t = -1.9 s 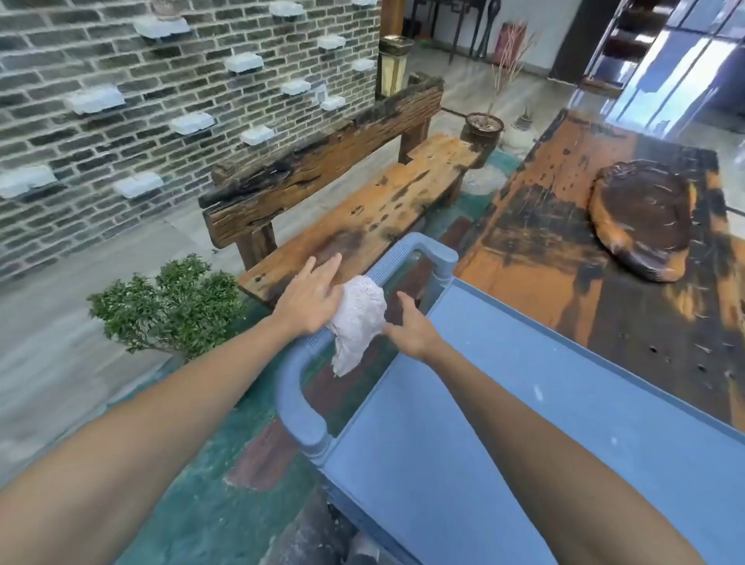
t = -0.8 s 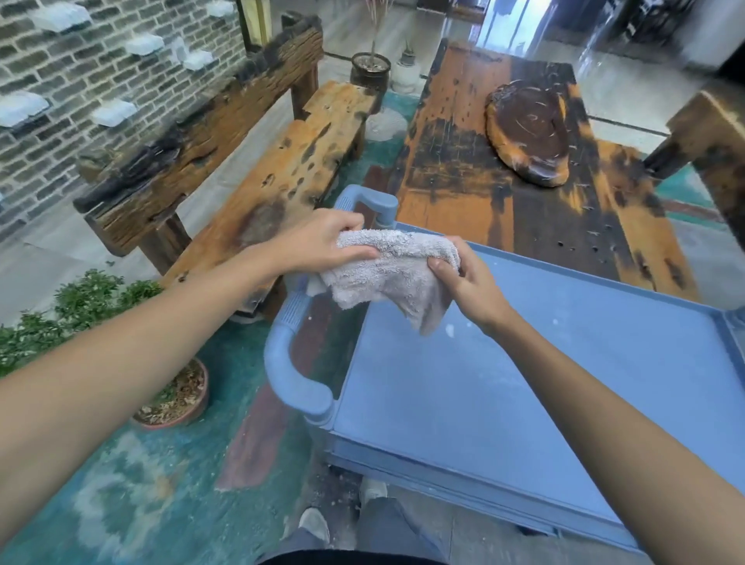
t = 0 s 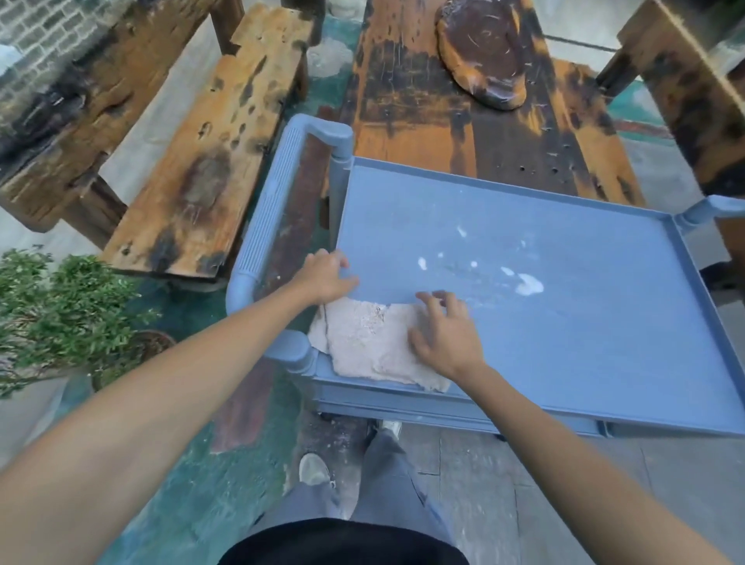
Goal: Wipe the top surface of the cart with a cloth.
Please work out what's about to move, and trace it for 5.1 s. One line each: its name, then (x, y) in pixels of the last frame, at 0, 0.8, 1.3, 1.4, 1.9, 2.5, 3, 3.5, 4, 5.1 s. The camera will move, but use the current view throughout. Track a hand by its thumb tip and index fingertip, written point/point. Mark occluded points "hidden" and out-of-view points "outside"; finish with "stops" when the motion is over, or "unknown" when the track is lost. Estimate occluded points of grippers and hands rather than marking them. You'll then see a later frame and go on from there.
white cloth: (375, 341) (377, 343) (387, 255) (390, 240) (397, 192) (398, 190) (433, 197) (526, 220) (575, 232) (668, 276)
left hand: (355, 278)/(345, 266) (328, 227)/(353, 238) (326, 216)/(353, 232) (332, 214)/(353, 230) (361, 212)/(346, 230) (394, 222)/(362, 200) (398, 222)/(367, 197) (403, 218)/(380, 198) (507, 213)/(480, 201) (526, 224)/(487, 197)
right hand: (416, 331)/(420, 298) (356, 368)/(333, 350) (363, 266)/(345, 252) (365, 248)/(348, 235) (367, 194)/(355, 181) (368, 192)/(356, 180) (412, 201)/(402, 184) (502, 216)/(497, 199) (555, 226)/(548, 209) (652, 265)/(666, 253)

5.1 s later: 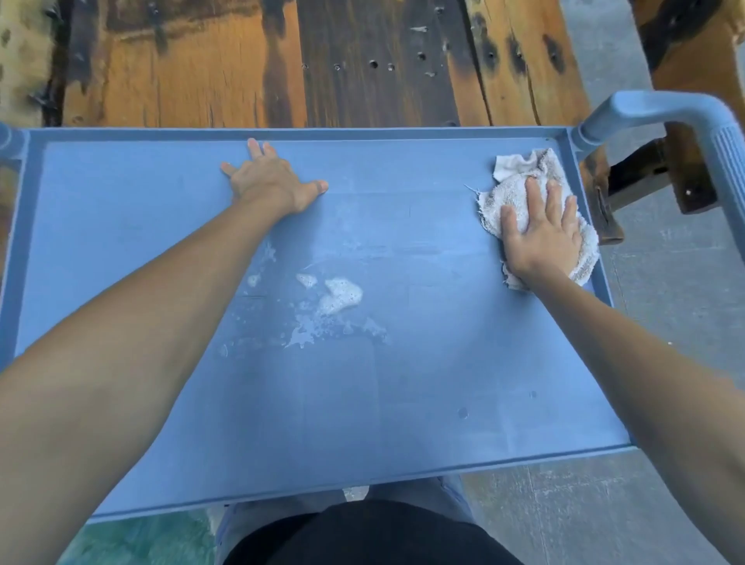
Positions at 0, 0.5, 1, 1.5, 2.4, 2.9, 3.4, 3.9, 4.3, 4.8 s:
white cloth: (537, 218) (544, 245) (516, 254) (387, 244) (155, 259) (174, 258) (152, 282) (179, 318) (195, 313) (242, 311)
left hand: (325, 182)/(265, 147) (134, 211)/(92, 178) (36, 223)/(22, 248) (29, 233)/(27, 244) (12, 233)/(27, 238) (7, 222)/(31, 244) (10, 218)/(26, 243) (96, 265)/(90, 238) (116, 257)/(120, 222) (140, 260)/(128, 222)
right hand: (510, 209)/(534, 183) (513, 237)/(539, 212) (478, 236)/(512, 218) (344, 227)/(373, 203) (114, 268)/(103, 234) (88, 248)/(100, 210) (78, 325)/(77, 288) (133, 303)/(150, 260) (135, 319)/(139, 272) (191, 334)/(184, 289)

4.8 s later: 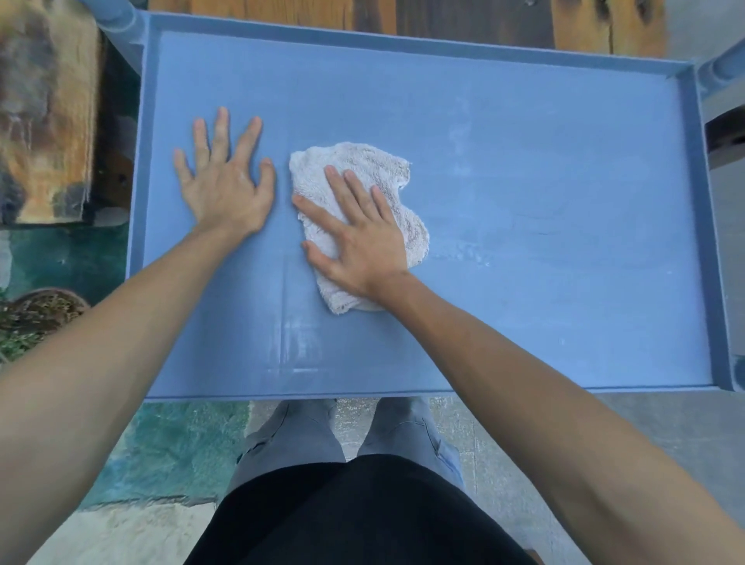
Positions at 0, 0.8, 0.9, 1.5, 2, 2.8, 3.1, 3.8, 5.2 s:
white cloth: (357, 224) (471, 212) (483, 214) (610, 207) (663, 241) (656, 311) (655, 315) (604, 325) (465, 319)
left hand: (260, 162)/(248, 122) (427, 156)/(403, 128) (465, 163)/(445, 136) (532, 201)/(536, 158) (577, 225)/(579, 193) (582, 229)/(585, 197) (583, 228)/(584, 193) (578, 231)/(583, 194) (173, 192)/(119, 176)
right hand: (310, 240)/(304, 195) (424, 222)/(428, 176) (433, 226)/(449, 172) (567, 203)/(572, 165) (633, 223)/(649, 194) (642, 298)/(627, 256) (641, 297)/(642, 257) (612, 318)/(648, 310) (432, 305)/(458, 266)

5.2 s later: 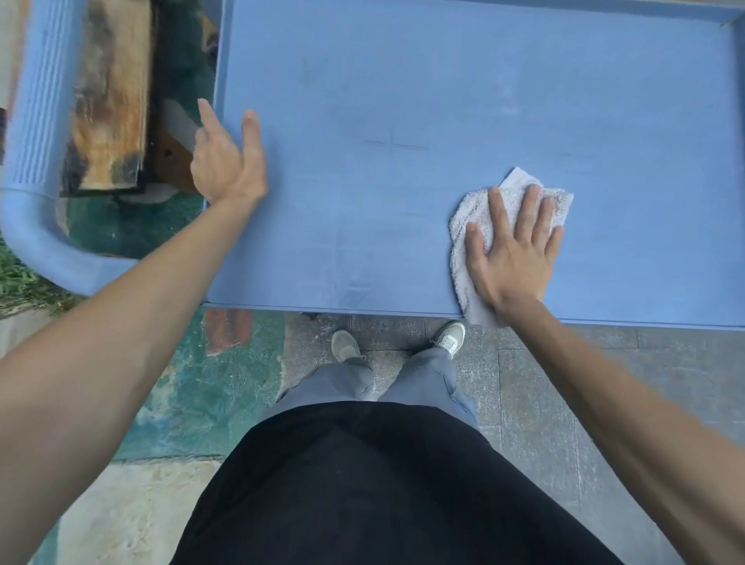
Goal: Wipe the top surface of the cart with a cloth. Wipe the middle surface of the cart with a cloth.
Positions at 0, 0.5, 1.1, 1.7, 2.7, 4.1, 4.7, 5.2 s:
white cloth: (506, 242) (335, 230) (260, 254) (258, 294) (404, 411) (344, 302) (333, 285) (330, 262)
left hand: (244, 114)/(196, 104) (181, 89)/(220, 110) (247, 138)/(209, 113) (266, 199)/(261, 170) (340, 401)/(339, 390) (278, 238)/(267, 232) (289, 235)/(286, 234) (282, 207)/(284, 196)
right hand: (475, 228)/(500, 193) (300, 224)/(310, 180) (227, 297)/(221, 224) (310, 337)/(264, 289) (437, 384)/(419, 397) (330, 312)/(308, 307) (307, 286)/(286, 275) (303, 258)/(283, 253)

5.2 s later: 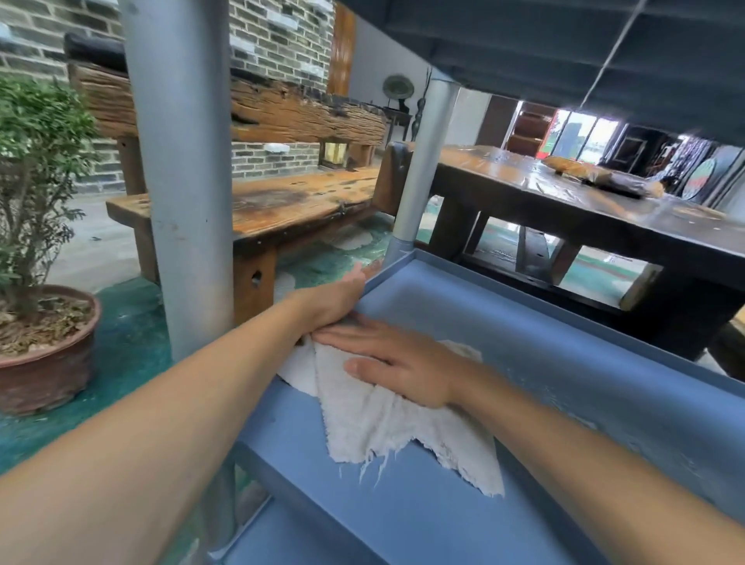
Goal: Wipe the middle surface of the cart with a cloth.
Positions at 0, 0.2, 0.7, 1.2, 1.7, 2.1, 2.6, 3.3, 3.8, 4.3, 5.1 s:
white cloth: (390, 405) (406, 380) (429, 320) (433, 299) (507, 335) (560, 361) (562, 367) (656, 399) outside outside outside
left hand: (371, 267)/(375, 276) (385, 268)/(384, 272) (361, 304)/(373, 269) (384, 306)/(380, 268) (388, 309)/(381, 275) (402, 312)/(403, 285) (540, 369)/(515, 340) (538, 371)/(540, 341) (547, 368)/(542, 359) outside/(721, 446) outside/(720, 440)
right hand: (347, 357)/(319, 328) (363, 338)/(339, 316) (408, 285)/(397, 270) (429, 270)/(427, 270) (506, 307)/(504, 296) (548, 323)/(543, 315) (528, 334)/(518, 326) (625, 367)/(606, 349) outside/(739, 397) outside outside

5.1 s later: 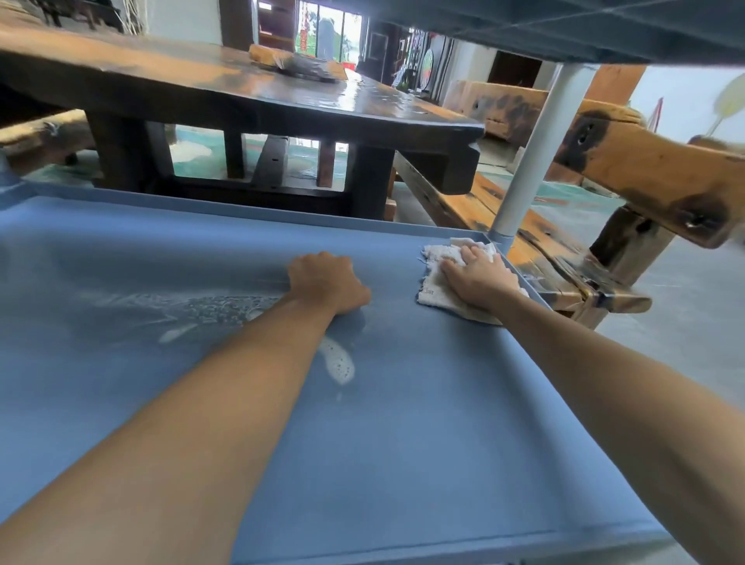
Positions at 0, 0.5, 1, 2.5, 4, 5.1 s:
white cloth: (469, 282) (496, 316) (494, 317) (264, 296) outside (25, 369)
left hand: (355, 282)/(338, 271) (337, 279)/(316, 284) outside outside outside outside
right hand: (446, 259)/(461, 249) (458, 292)/(473, 272) (453, 294)/(462, 276) (205, 253)/(254, 237) outside outside/(9, 309)

